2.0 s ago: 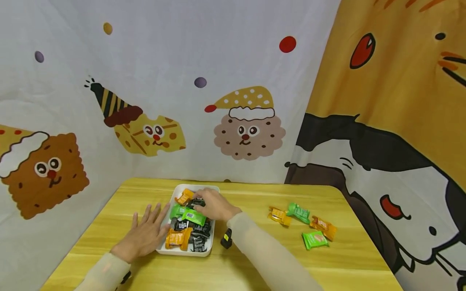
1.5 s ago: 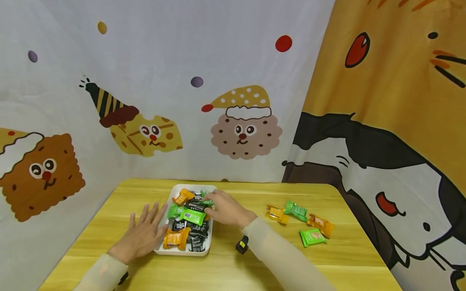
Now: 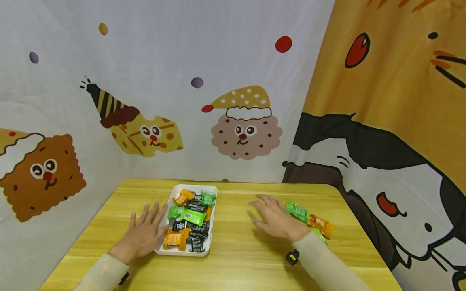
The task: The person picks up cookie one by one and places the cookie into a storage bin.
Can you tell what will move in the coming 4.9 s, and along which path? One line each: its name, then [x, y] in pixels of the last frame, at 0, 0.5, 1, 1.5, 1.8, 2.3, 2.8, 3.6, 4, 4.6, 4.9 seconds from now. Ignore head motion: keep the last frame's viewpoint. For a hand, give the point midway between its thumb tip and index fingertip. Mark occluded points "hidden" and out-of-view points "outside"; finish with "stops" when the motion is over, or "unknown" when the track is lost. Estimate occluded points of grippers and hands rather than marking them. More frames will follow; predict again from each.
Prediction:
pale green wrapped cookie: [298, 212] [298, 212] [298, 212] [289, 212] [289, 212] [290, 211] [290, 210] [288, 207] [285, 204] [272, 205] [262, 204]
right hand: [252, 212] [271, 213] [283, 213] [289, 214] [290, 214] [290, 214] [291, 213] [291, 210] [288, 207] [276, 208] [267, 209]

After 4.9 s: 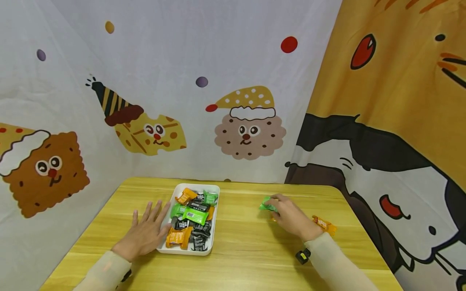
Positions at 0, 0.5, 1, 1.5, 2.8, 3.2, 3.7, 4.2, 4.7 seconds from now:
pale green wrapped cookie: [267, 205] [249, 206] [232, 207] [214, 207] [185, 211] [178, 213] [182, 217] [186, 219] [186, 219]
right hand: [269, 210] [251, 212] [233, 213] [215, 212] [187, 216] [182, 219] [184, 219] [191, 223] [206, 222]

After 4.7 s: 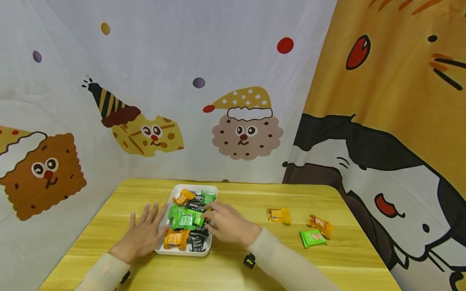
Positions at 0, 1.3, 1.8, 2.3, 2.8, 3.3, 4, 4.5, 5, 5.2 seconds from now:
yellow-orange wrapped cookie: [280, 216] [273, 213] [274, 215] [274, 216] [273, 217] [272, 218] [263, 216] [253, 212] [243, 211] [239, 208]
right hand: [204, 223] [267, 213] [272, 216] [273, 217] [272, 218] [271, 218] [264, 216] [253, 213] [242, 211] [238, 210]

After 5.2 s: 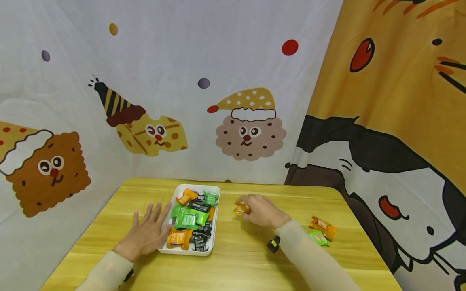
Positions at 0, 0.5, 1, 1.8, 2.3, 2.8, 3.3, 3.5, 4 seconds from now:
yellow-orange wrapped cookie: [242, 209] [234, 205] [225, 201] [206, 196] [197, 197] stops
right hand: [240, 211] [233, 207] [223, 202] [204, 197] [196, 198] [198, 195] [213, 203] [221, 208] [253, 215]

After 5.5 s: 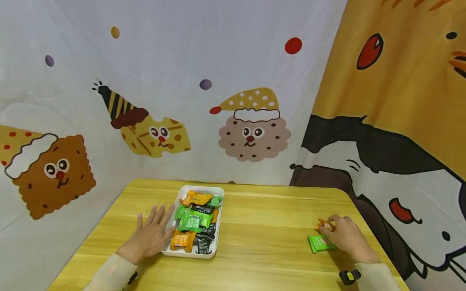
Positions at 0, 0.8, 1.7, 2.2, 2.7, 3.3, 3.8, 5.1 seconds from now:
deep orange wrapped cookie: [325, 225] [321, 224] [316, 222] [311, 215] [302, 210] [290, 210] [275, 211] [238, 215]
right hand: [326, 226] [323, 227] [321, 224] [315, 216] [306, 211] [291, 212] [275, 212] [235, 215]

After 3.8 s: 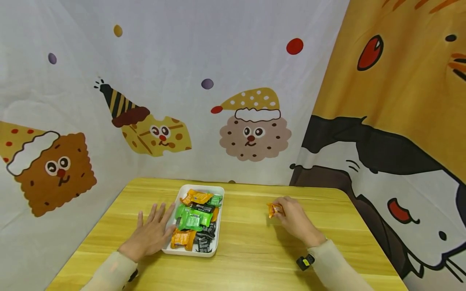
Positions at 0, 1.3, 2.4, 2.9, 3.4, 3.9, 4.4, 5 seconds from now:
deep orange wrapped cookie: [275, 210] [238, 214] [207, 222] [210, 223] [213, 220] stops
right hand: [275, 211] [236, 214] [206, 225] [209, 223] [220, 224] [250, 226] [278, 231] [302, 248]

